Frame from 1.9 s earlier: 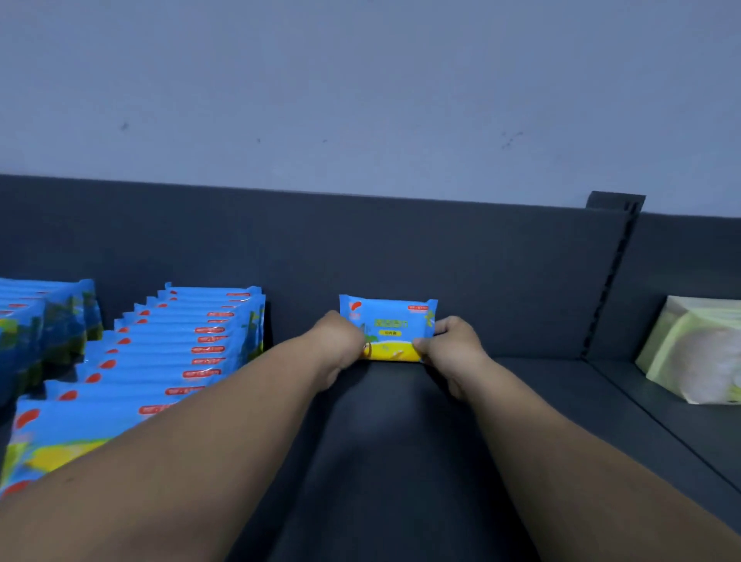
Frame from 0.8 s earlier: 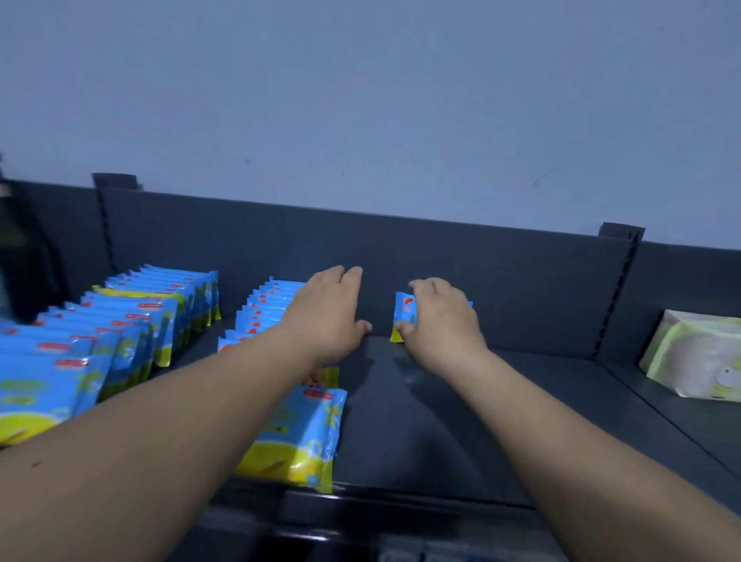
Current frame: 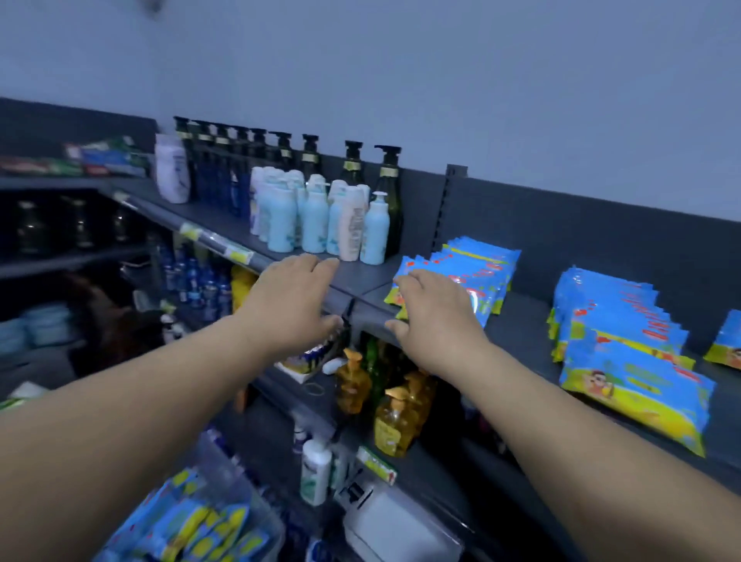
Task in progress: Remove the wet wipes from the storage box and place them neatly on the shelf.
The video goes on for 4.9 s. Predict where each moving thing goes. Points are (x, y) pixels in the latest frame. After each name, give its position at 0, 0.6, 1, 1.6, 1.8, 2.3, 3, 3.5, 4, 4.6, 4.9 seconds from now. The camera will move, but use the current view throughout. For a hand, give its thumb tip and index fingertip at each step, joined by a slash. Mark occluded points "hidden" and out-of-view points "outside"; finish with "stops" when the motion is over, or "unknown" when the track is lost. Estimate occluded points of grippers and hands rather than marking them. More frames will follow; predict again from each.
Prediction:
blue and yellow wet wipes pack: hidden hidden hidden (139, 488) (139, 488) (144, 502) (148, 478) (119, 401) (185, 322) (585, 301) outside
blue and yellow wet wipes pack: hidden (156, 524) (156, 524) (156, 524) (159, 521) (164, 538) (172, 515) (162, 446) (220, 365) (592, 365) outside
left hand: (348, 314)/(338, 249) (110, 397)/(103, 340) (94, 455)/(86, 406) (130, 498)/(121, 476) (138, 508)/(135, 490) (135, 531)/(129, 513) (135, 504)/(128, 503) (90, 423)/(92, 418) (155, 329)/(164, 323) (525, 300)/(531, 295) (740, 334)/outside
right hand: (383, 319)/(395, 277) (164, 393)/(185, 354) (143, 455)/(164, 421) (165, 500)/(179, 473) (167, 511)/(179, 484) (163, 538)/(181, 501) (177, 511)/(188, 499) (183, 441)/(189, 435) (242, 363)/(249, 352) (608, 363)/(609, 341) outside

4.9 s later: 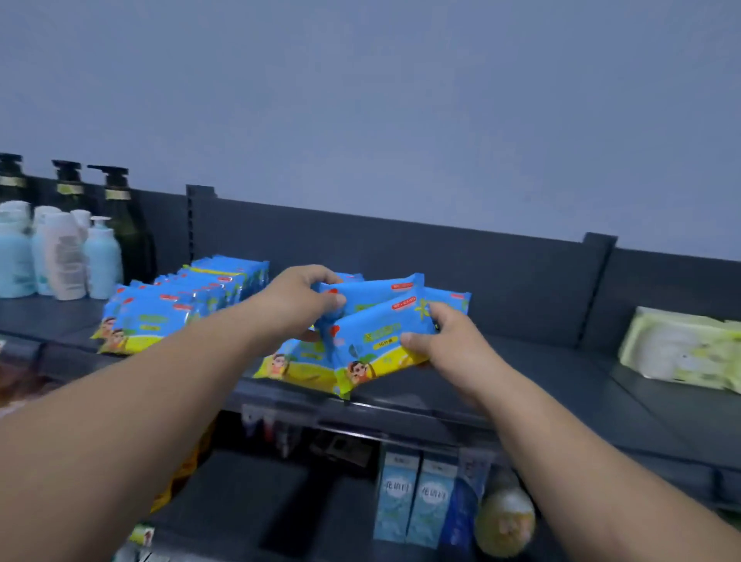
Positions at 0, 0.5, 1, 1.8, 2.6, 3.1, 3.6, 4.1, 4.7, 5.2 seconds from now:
blue and yellow wet wipes pack: (374, 293) (443, 284) (444, 289) (444, 292) hidden hidden hidden hidden hidden hidden
blue and yellow wet wipes pack: (380, 340) (446, 328) (445, 327) (446, 326) (444, 306) stops
left hand: (341, 297)/(344, 291) (422, 315)/(416, 295) (420, 311)/(414, 295) (424, 320)/(412, 297) (374, 340)/(367, 299) (125, 425)/(120, 348) outside outside outside outside
right hand: (400, 340)/(399, 326) (461, 324)/(470, 315) (454, 324)/(461, 311) (455, 330)/(476, 313) (413, 338)/(421, 305) (205, 407)/(214, 354) outside outside outside outside

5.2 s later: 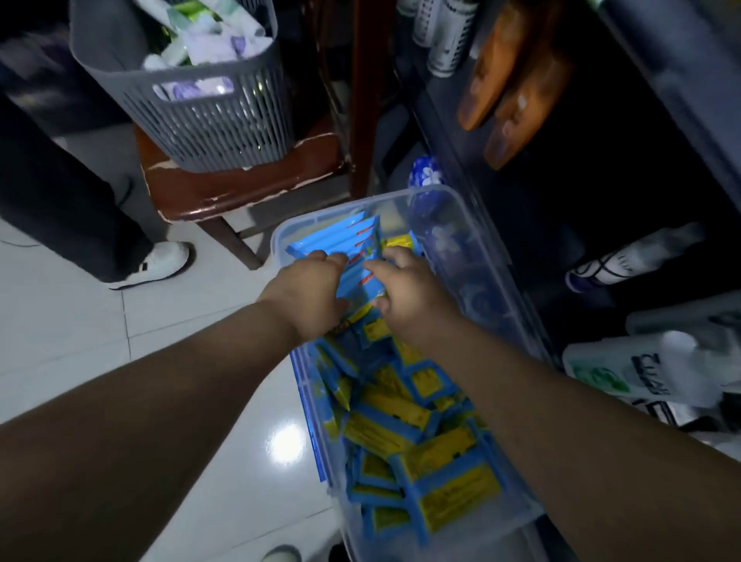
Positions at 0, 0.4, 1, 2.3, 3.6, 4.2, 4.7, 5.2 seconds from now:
blue and yellow wet wipes pack: (353, 273) (356, 280) (387, 298) hidden hidden hidden hidden hidden
blue and yellow wet wipes pack: (364, 290) (363, 297) (398, 324) hidden hidden hidden hidden hidden
left hand: (347, 301)/(342, 255) (333, 293)/(342, 263) (351, 303)/(358, 284) unknown
right hand: (376, 298)/(367, 258) (383, 301)/(369, 275) (421, 332)/(420, 321) unknown

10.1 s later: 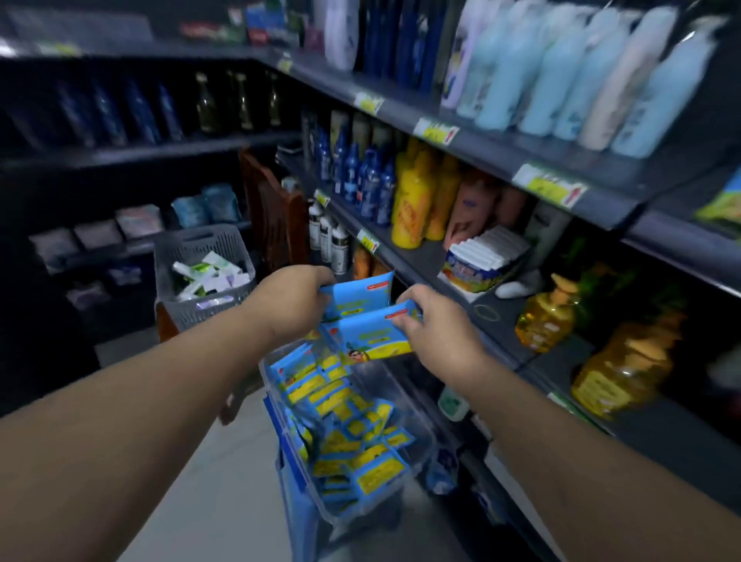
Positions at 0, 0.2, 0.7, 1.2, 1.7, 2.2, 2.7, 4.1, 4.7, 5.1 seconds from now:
blue and yellow wet wipes pack: (357, 297) (396, 313) hidden hidden hidden hidden outside outside outside hidden
blue and yellow wet wipes pack: (373, 333) (410, 348) outside hidden hidden outside outside outside outside hidden
left hand: (327, 289)/(333, 289) (357, 304)/(364, 299) unknown
right hand: (393, 308)/(398, 307) (449, 334)/(458, 336) unknown

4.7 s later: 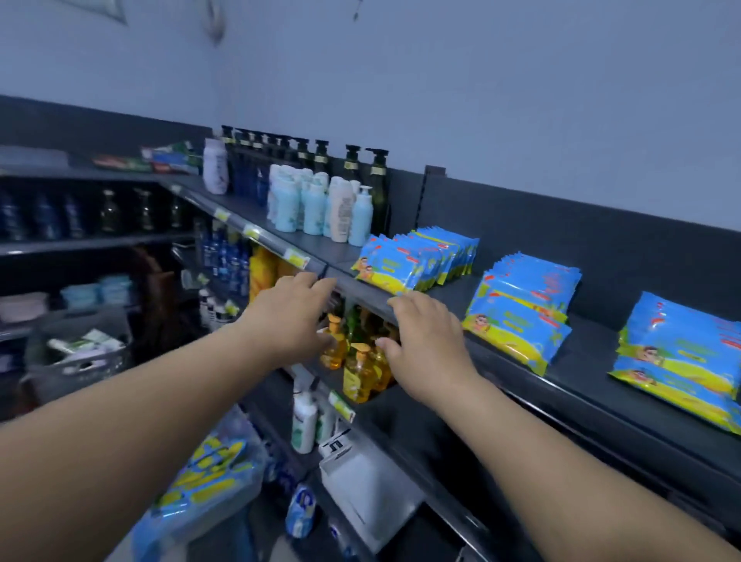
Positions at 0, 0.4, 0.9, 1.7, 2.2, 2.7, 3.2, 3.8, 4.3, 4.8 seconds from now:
blue and yellow wet wipes pack: hidden hidden hidden hidden (138, 443) (138, 440) (139, 413) (134, 407) (155, 367) (183, 332)
blue and yellow wet wipes pack: hidden hidden hidden hidden hidden hidden (151, 452) (163, 444) (190, 366) (215, 325)
left hand: (342, 339)/(336, 271) (155, 354)/(152, 288) (114, 369)/(106, 322) (141, 410)/(140, 387) (134, 445)/(141, 425) (136, 444)/(143, 421) (134, 418)/(136, 412) (131, 413)/(133, 409) (151, 367)/(152, 365) (172, 332)/(177, 318)
right hand: (375, 334)/(386, 298) (202, 350)/(219, 316) (166, 365)/(178, 338) (168, 411)/(178, 397) (141, 464)/(152, 449) (155, 434)/(155, 439) (164, 443)/(175, 437) (171, 439)/(173, 441) (198, 371)/(200, 374) (222, 325)/(218, 326)

